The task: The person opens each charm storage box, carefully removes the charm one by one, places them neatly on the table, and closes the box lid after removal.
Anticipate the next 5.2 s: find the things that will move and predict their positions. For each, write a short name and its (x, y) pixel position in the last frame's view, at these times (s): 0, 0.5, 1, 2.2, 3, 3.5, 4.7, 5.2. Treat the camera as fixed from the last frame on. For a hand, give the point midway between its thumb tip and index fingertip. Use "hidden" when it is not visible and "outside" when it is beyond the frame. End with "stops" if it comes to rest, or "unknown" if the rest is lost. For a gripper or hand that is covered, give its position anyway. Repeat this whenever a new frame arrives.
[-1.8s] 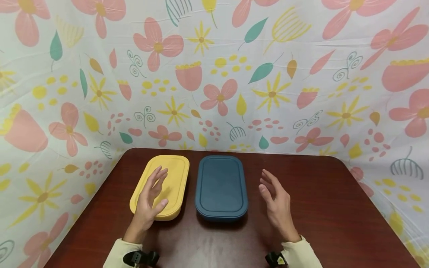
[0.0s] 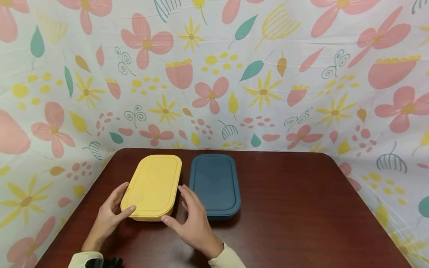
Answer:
yellow box lid: (153, 184) (153, 184) (152, 184) (153, 184) (151, 182) (151, 179) (168, 166) (183, 161)
left hand: (138, 193) (138, 195) (140, 196) (141, 199) (140, 198) (140, 196) (159, 185) (174, 181)
right hand: (178, 199) (173, 201) (169, 196) (169, 199) (167, 196) (168, 193) (191, 182) (207, 180)

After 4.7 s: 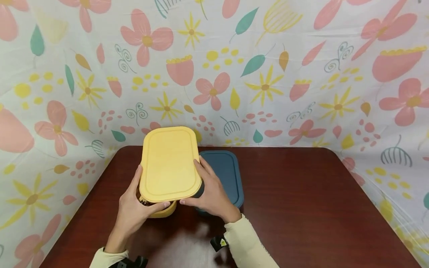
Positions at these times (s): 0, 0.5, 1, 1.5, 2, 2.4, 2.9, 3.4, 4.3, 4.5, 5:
yellow box lid: (170, 163) (185, 158) (205, 153) (225, 152) (247, 155) (270, 161) (293, 173) (303, 183) (309, 192) stops
left hand: (162, 182) (176, 178) (197, 171) (218, 169) (242, 172) (267, 179) (287, 187) (297, 197) (304, 205) (304, 206) (306, 208)
right hand: (194, 179) (209, 176) (228, 172) (249, 172) (274, 175) (298, 182) (323, 191) (333, 201) (340, 210) stops

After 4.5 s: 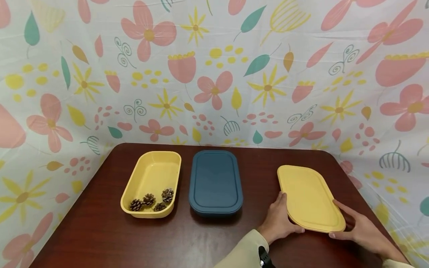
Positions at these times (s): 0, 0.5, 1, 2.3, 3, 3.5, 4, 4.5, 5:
left hand: (304, 209) (306, 211) (306, 211) (298, 193) (281, 185) (256, 185) (225, 181) (212, 184) (208, 188)
right hand: (339, 214) (341, 215) (343, 213) (330, 199) (308, 193) (298, 191) (283, 190) (262, 191) (245, 194)

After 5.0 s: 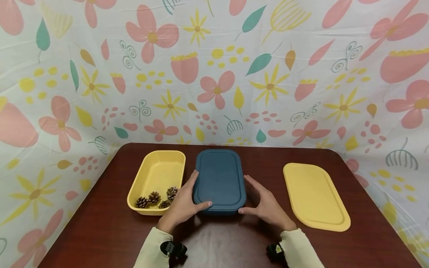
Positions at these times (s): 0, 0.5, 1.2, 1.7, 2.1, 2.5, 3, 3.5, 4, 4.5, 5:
dark blue box lid: (219, 179) (219, 179) (219, 179) (219, 180) (219, 182) (220, 180) (227, 177) (241, 176) (254, 176) (268, 180) (275, 185)
right hand: (248, 192) (243, 194) (242, 194) (242, 195) (242, 195) (243, 193) (251, 191) (265, 190) (278, 191) (293, 196) (301, 200)

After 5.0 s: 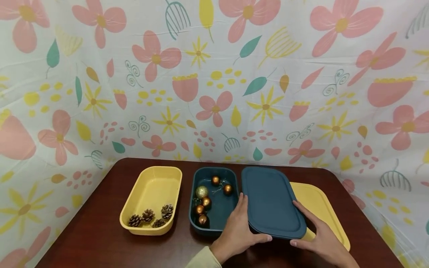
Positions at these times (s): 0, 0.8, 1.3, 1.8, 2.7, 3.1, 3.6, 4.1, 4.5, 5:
dark blue box lid: (272, 201) (276, 208) (270, 214) (266, 215) (261, 213) stops
left hand: (266, 212) (274, 220) (270, 227) (265, 231) (272, 226) (258, 208) (230, 196) (207, 195) (204, 199) (197, 202)
right hand: (298, 217) (301, 223) (296, 225) (289, 230) (284, 224) (278, 222) (268, 214) (257, 211) (250, 208) (237, 205)

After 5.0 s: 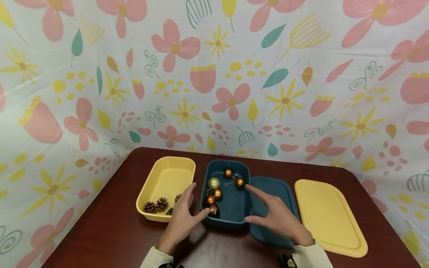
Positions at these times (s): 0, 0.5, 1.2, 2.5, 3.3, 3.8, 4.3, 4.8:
left hand: (210, 194) (188, 191) (149, 187) (155, 197) stops
right hand: (251, 201) (237, 200) (217, 203) (185, 193) (182, 194) (185, 200) (186, 203) (185, 204)

